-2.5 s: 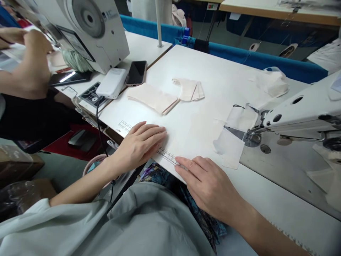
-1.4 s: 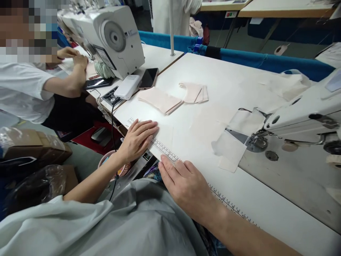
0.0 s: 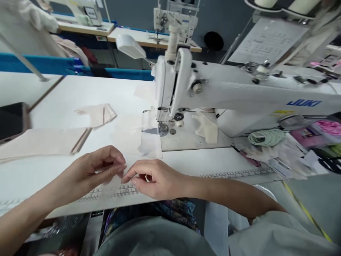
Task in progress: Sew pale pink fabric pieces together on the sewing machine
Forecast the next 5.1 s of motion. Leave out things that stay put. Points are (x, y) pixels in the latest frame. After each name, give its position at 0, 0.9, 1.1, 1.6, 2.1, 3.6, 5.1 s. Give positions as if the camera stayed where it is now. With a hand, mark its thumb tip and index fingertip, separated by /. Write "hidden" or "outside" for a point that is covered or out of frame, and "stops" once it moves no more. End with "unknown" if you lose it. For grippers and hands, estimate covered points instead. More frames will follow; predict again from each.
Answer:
large pale pink fabric piece: (108, 181) (137, 166) (136, 166) (137, 155) (139, 154) (142, 153) (139, 143)
small pale pink fabric piece: (150, 145) (150, 145) (150, 145) (150, 145) (150, 145) (155, 146) (157, 142)
left hand: (123, 165)/(123, 164) (151, 146)/(151, 144) (151, 145)/(146, 146) (157, 133)/(156, 136) (155, 132)/(155, 135) (156, 133)/(155, 136) (157, 145)/(159, 137)
right hand: (133, 182)/(123, 187) (157, 159)/(148, 162) (157, 158)/(149, 159) (157, 160)/(152, 161) (160, 155)/(156, 159) (164, 148)/(160, 143) (163, 141)/(160, 136)

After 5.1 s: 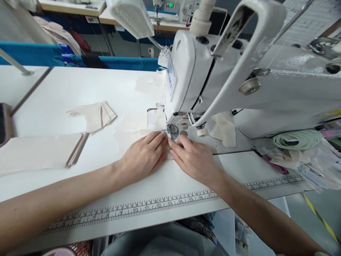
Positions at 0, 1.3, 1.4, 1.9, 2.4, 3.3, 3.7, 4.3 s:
large pale pink fabric piece: (144, 148) (142, 143) (142, 143) (143, 143) (146, 142) stops
small pale pink fabric piece: (165, 148) (166, 147) (167, 147) (167, 147) (164, 141) (166, 141) stops
left hand: (166, 153)/(167, 142) (166, 150)/(168, 140) (166, 150)/(168, 138) (165, 150)/(168, 138) (169, 164)/(169, 156) (168, 158)/(169, 157) (168, 159)/(172, 155) (163, 155)/(168, 150)
right hand: (173, 148)/(168, 140) (175, 144)/(171, 137) (180, 137)/(180, 136) (185, 128)/(187, 133) (180, 153)/(177, 153) (179, 162)/(175, 158) (181, 162)/(177, 160) (182, 162)/(174, 160)

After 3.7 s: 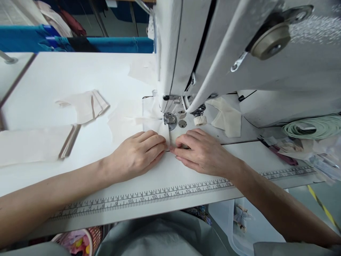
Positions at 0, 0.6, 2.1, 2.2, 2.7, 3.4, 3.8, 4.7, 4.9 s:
left hand: (163, 151)/(168, 147) (159, 147)/(165, 141) (153, 149)/(162, 148) (155, 150)/(163, 150) (158, 152)/(165, 149) (160, 152)/(165, 148) (160, 150)/(166, 148) (161, 151)/(164, 150) (161, 151)/(164, 150)

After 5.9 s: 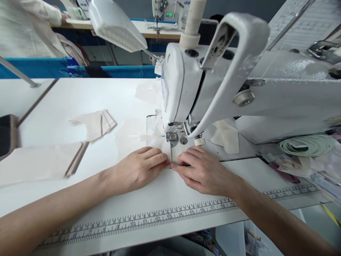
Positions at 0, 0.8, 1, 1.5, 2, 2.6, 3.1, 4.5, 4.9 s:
large pale pink fabric piece: (142, 147) (142, 137) (141, 135) (141, 133) (141, 134) (141, 135) (141, 135) (141, 128) (141, 127)
small pale pink fabric piece: (164, 146) (160, 137) (160, 134) (160, 133) (160, 134) (159, 135) (158, 135) (156, 125) (155, 125)
left hand: (164, 167)/(166, 166) (163, 155)/(170, 152) (165, 154)/(169, 150) (164, 151)/(169, 151) (163, 155)/(169, 152) (163, 156)/(166, 156) (164, 157)/(168, 155) (163, 149)/(167, 142) (163, 150)/(166, 141)
right hand: (180, 170)/(172, 168) (179, 158)/(171, 154) (181, 156)/(172, 152) (179, 161)/(171, 155) (178, 162)/(172, 159) (182, 160)/(176, 157) (179, 159)/(172, 155) (184, 139)/(183, 141) (184, 139)/(187, 142)

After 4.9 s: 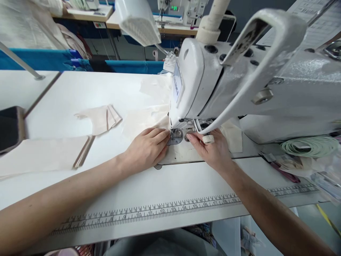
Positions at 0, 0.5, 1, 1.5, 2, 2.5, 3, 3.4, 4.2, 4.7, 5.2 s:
large pale pink fabric piece: (147, 123) (149, 100) (150, 106) stops
small pale pink fabric piece: (162, 121) (162, 107) (160, 120) stops
small pale pink fabric piece: (98, 119) (98, 119) (100, 121) (101, 125) (165, 167) (164, 158) (168, 154) stops
large pale pink fabric piece: (50, 154) (50, 154) (50, 154) (50, 154) (50, 154) (50, 154) (50, 154) (50, 154) (50, 163) (52, 163) (47, 162)
left hand: (168, 146)/(171, 137) (161, 114)/(163, 110) (97, 127)/(96, 128) (90, 127)/(94, 128) (167, 151)/(168, 154) (163, 185)/(169, 175) (166, 192)/(171, 177) (122, 188)/(135, 175) (56, 164)/(64, 164) (57, 162)/(59, 163) (62, 161)/(62, 162)
right hand: (189, 135)/(191, 139) (188, 144)/(185, 141) (187, 149)/(182, 146) (188, 148)/(183, 145) (182, 168)/(176, 167) (173, 166)/(166, 157) (178, 161)/(173, 152) (178, 161)/(173, 151) (182, 160)/(174, 154) (183, 158)/(174, 152) (187, 157)/(177, 150)

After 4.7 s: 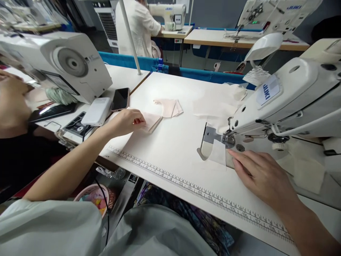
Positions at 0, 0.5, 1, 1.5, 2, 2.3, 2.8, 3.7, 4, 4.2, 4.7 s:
large pale pink fabric piece: (140, 124) (139, 122) (139, 122) (162, 149) (159, 151) (158, 151) (159, 152) (159, 152) (159, 152) (156, 152) (177, 162)
left hand: (146, 123)/(143, 125) (149, 124)/(144, 125) (149, 122)/(142, 122) (176, 158)/(176, 159) (170, 175)/(182, 166) (173, 181)/(181, 169) (173, 181)/(180, 168) (171, 179)/(181, 169) (175, 160)/(182, 153) (182, 145)/(179, 140) (198, 156)/(192, 160)
right hand: (234, 161)/(227, 151) (239, 161)/(230, 151) (240, 161)/(231, 152) (240, 162)/(229, 153) (237, 165)/(225, 154) (235, 166)/(225, 157) (234, 167)/(223, 159) (236, 166)/(227, 157) (234, 166)/(225, 158) (233, 167)/(225, 158) (226, 192)/(210, 185)

